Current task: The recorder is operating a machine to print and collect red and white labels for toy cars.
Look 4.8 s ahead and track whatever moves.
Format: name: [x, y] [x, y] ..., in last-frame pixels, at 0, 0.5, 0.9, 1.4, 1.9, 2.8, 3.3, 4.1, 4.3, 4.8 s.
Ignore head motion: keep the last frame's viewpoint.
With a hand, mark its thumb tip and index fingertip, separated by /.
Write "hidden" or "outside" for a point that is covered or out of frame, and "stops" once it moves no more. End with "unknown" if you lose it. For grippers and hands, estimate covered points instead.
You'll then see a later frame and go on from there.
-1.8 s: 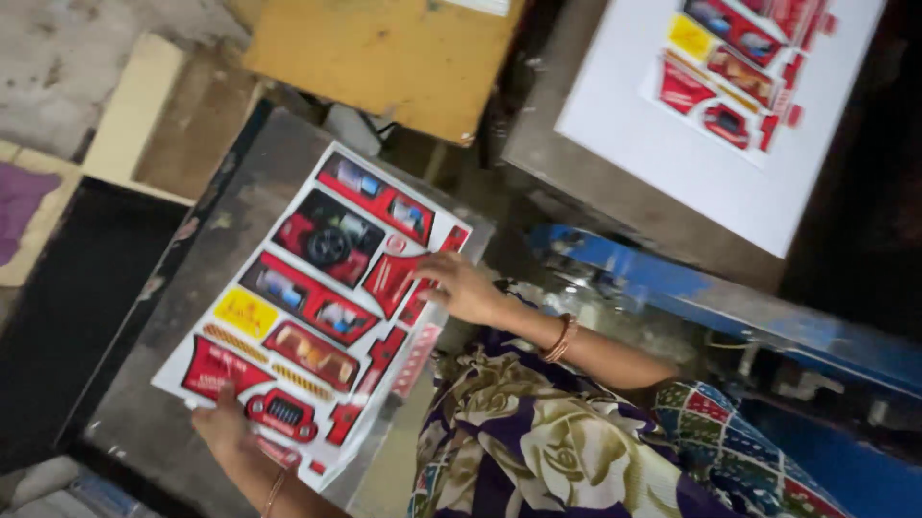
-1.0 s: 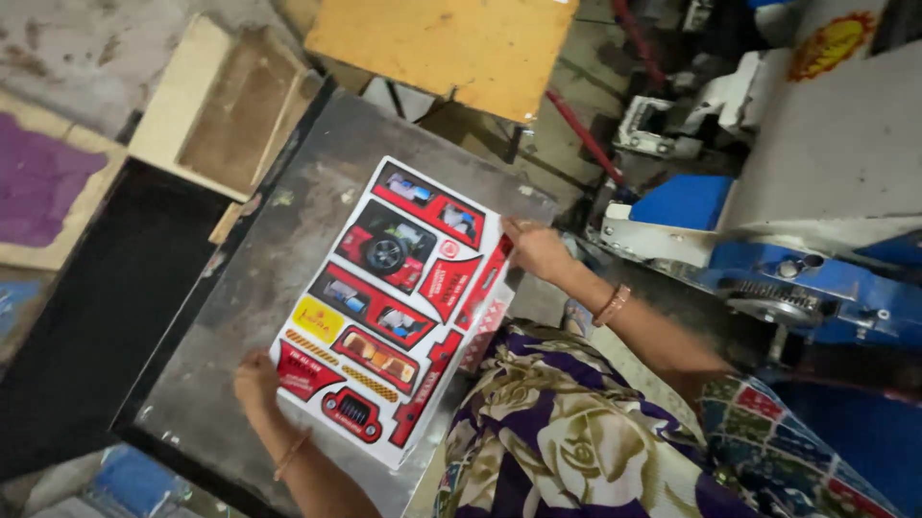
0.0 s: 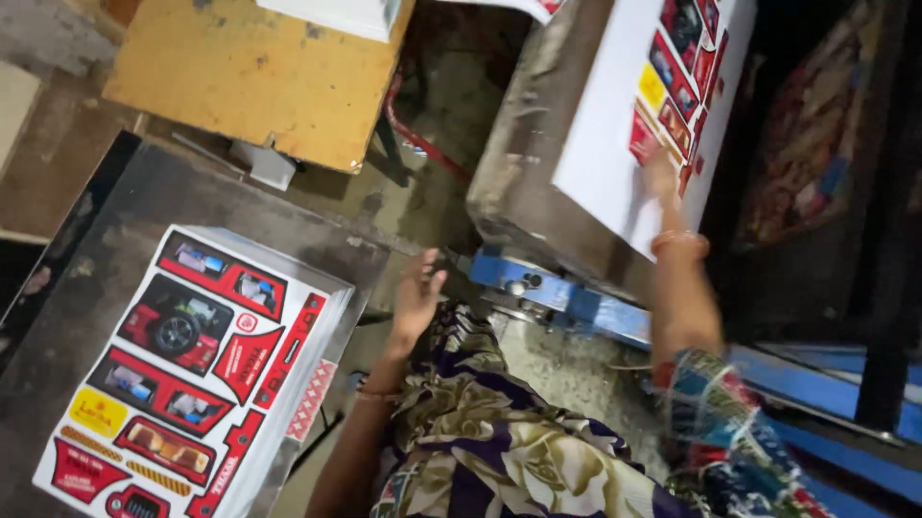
red and white toy car label sheet: [680, 79] [279, 283] [192, 441] [195, 431] [219, 415] [219, 415] hidden hidden hidden hidden
red and white toy car label sheet: hidden [539, 78] [539, 78] hidden hidden [463, 189] [218, 435] [246, 413] [239, 381] [239, 381]
red and white toy car label sheet: hidden hidden hidden hidden hidden [608, 136] [608, 136] [699, 151] [724, 155] [765, 161]
left hand: [440, 273]/[431, 250] [221, 352]/[223, 347] outside/[105, 515] [94, 476]/[98, 465] [200, 391]/[175, 386] [393, 288]/[391, 273] outside [83, 483]/[70, 497] [221, 386]/[207, 380] [472, 309]/[468, 289]
right hand: [652, 139]/[665, 136] [347, 323]/[344, 298] [301, 408]/[272, 362] [354, 329]/[342, 301] [486, 319]/[483, 309] [409, 318]/[417, 278] [284, 436]/[267, 406] [355, 376]/[344, 329] [470, 330]/[471, 316] [767, 182]/[779, 173]

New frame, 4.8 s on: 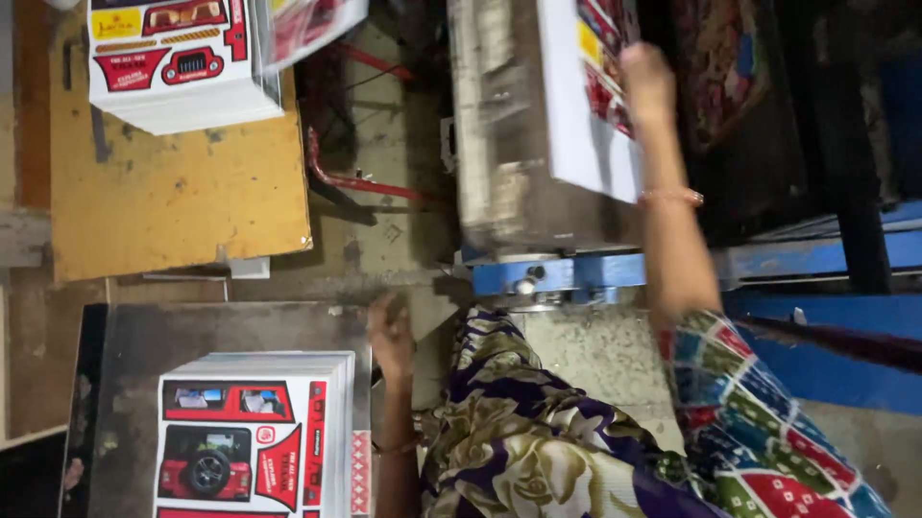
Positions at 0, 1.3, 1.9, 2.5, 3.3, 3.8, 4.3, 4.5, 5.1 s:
red and white toy car label sheet: [608, 58] [282, 511] [249, 502] [249, 502] hidden hidden hidden hidden hidden
red and white toy car label sheet: hidden hidden hidden [601, 60] outside outside outside stops
red and white toy car label sheet: hidden hidden hidden hidden [480, 164] hidden hidden hidden [518, 74]
left hand: [399, 315]/[387, 298] outside [222, 516]/outside [397, 328]/[388, 308] outside outside outside [258, 476]/[228, 477] [428, 308]/[418, 291]
right hand: [617, 77]/[624, 62] [360, 419]/[315, 385] [419, 372]/[411, 355] [610, 89]/[612, 73] [320, 487]/[296, 463] [353, 437]/[291, 406] [396, 390]/[370, 371] [493, 289]/[487, 288] [476, 189]/[506, 147]

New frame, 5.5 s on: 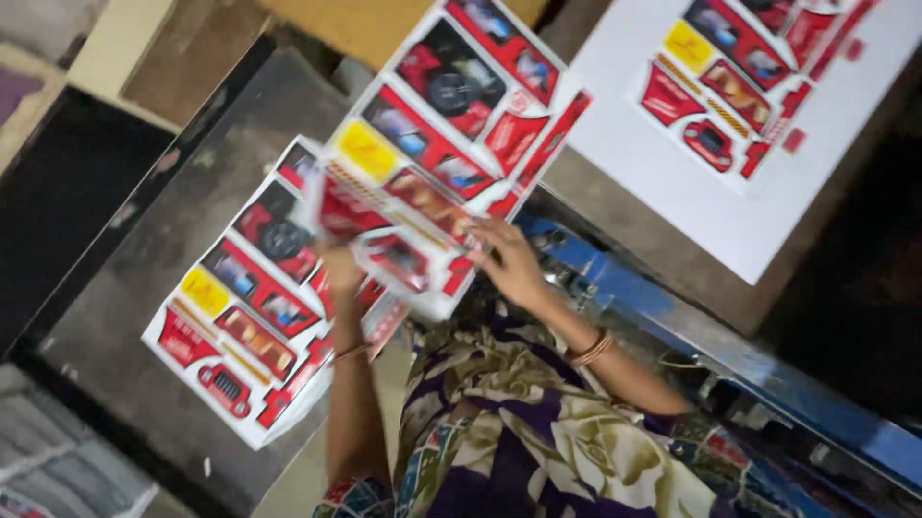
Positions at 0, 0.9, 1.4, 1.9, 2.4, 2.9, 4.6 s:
red and white toy car label sheet: [444, 151] [315, 295] [306, 281] [306, 281] [306, 281] hidden hidden
red and white toy car label sheet: [742, 65] hidden hidden outside [536, 178] [291, 345] [357, 298]
red and white toy car label sheet: hidden hidden hidden hidden [805, 85] [805, 85] [862, 137]
left hand: [346, 231]/[344, 232] [183, 323]/[187, 325] [358, 244]/[340, 226] [575, 240]/[578, 218] [410, 242]/[415, 238] [195, 384]/[184, 382] [591, 260]/[590, 239]
right hand: [464, 258]/[466, 226] [441, 269]/[441, 219] [587, 275]/[587, 261] [921, 173]/outside [507, 263]/[526, 220] [386, 338]/[377, 296] [687, 200]/[737, 185]

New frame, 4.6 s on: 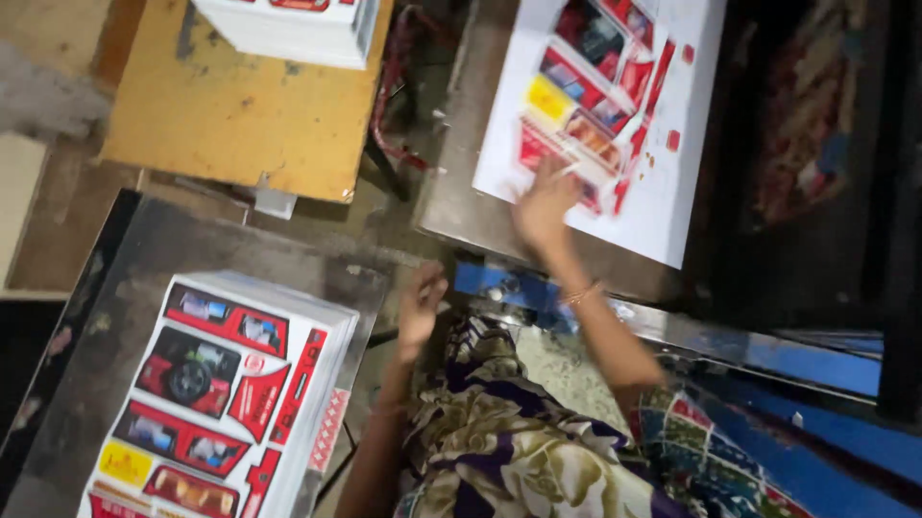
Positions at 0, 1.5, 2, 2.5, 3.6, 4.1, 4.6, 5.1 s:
red and white toy car label sheet: [591, 94] [235, 457] [214, 447] [214, 447] hidden hidden hidden hidden
red and white toy car label sheet: hidden hidden hidden [604, 162] outside outside stops
left hand: [440, 278]/[434, 258] [131, 502]/[129, 507] [314, 377]/[297, 363] [466, 316]/[460, 294] outside [194, 452]/[177, 452] [439, 329]/[427, 312] [383, 315]/[386, 312]
right hand: [513, 188]/[548, 158] [350, 386]/[333, 345] [712, 257]/[706, 254] [533, 212]/[559, 192] [371, 377]/[333, 337] [435, 349]/[429, 323] unknown

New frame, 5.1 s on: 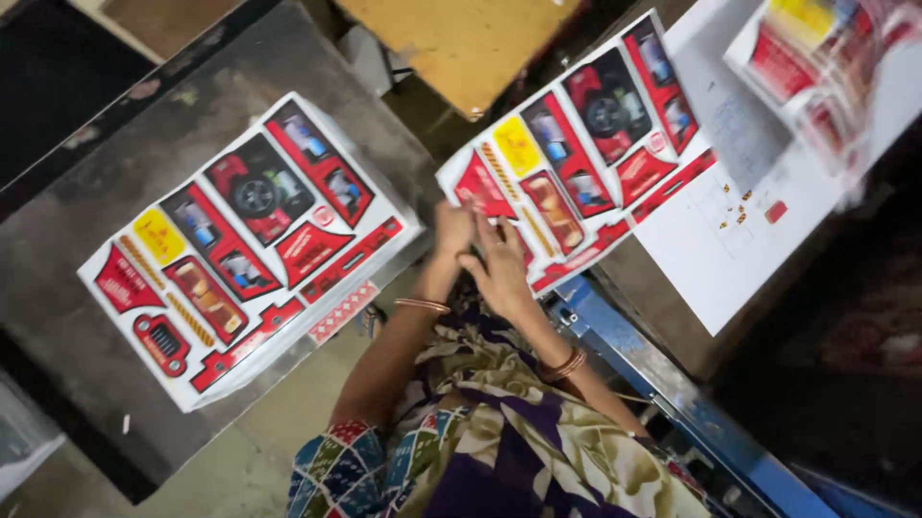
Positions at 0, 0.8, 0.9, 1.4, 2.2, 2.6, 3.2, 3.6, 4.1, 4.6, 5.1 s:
red and white toy car label sheet: [579, 155] [251, 262] [253, 260] [238, 251] [238, 251] [238, 251] hidden hidden hidden hidden hidden
red and white toy car label sheet: [814, 65] hidden hidden hidden [858, 183] [457, 162] [222, 266] [244, 260] [229, 248] stops
red and white toy car label sheet: hidden hidden hidden hidden hidden [742, 107] hidden hidden hidden [865, 176] [374, 200]
left hand: [474, 202]/[476, 202] [123, 277]/[111, 267] [123, 267]/[129, 261] [169, 237]/[148, 228] [569, 243]/[569, 219] [338, 200]/[352, 199] [96, 289]/[68, 287] [108, 263]/[114, 260] [378, 223]/[370, 206] [550, 249]/[551, 227] [303, 230]/[299, 226]
right hand: [474, 249]/[488, 214] [411, 270]/[397, 191] [430, 267]/[416, 201] [466, 259]/[480, 225] [772, 207]/[798, 213] [461, 253]/[466, 222] [371, 281]/[358, 205] [403, 253]/[406, 198] [613, 282]/[609, 276] [851, 212]/[841, 197] [421, 244]/[420, 221]

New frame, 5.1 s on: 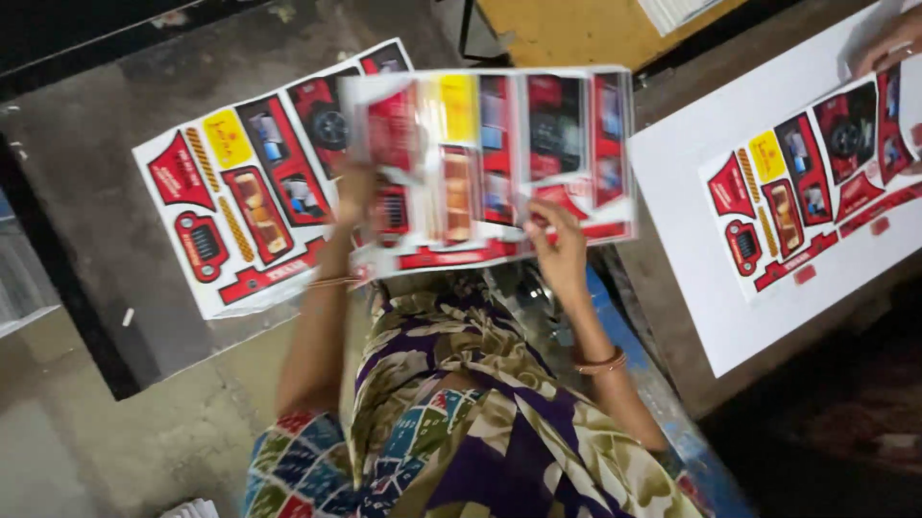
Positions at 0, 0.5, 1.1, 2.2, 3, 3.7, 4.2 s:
red and white toy car label sheet: [490, 170] [297, 205] [330, 204] [310, 188] hidden hidden hidden
red and white toy car label sheet: [807, 180] [807, 180] hidden [730, 238] [297, 210] [310, 209] [366, 206]
left hand: [384, 179]/[380, 174] [154, 206]/[139, 190] [184, 162]/[178, 155] [618, 248]/[617, 237] [144, 192]/[120, 177] [153, 160]/[145, 151] [462, 216]/[468, 191]
right hand: [525, 225]/[528, 204] [429, 266]/[445, 201] [489, 250]/[507, 203] [640, 262]/[645, 247] [427, 269]/[441, 211] [465, 263]/[489, 227] outside

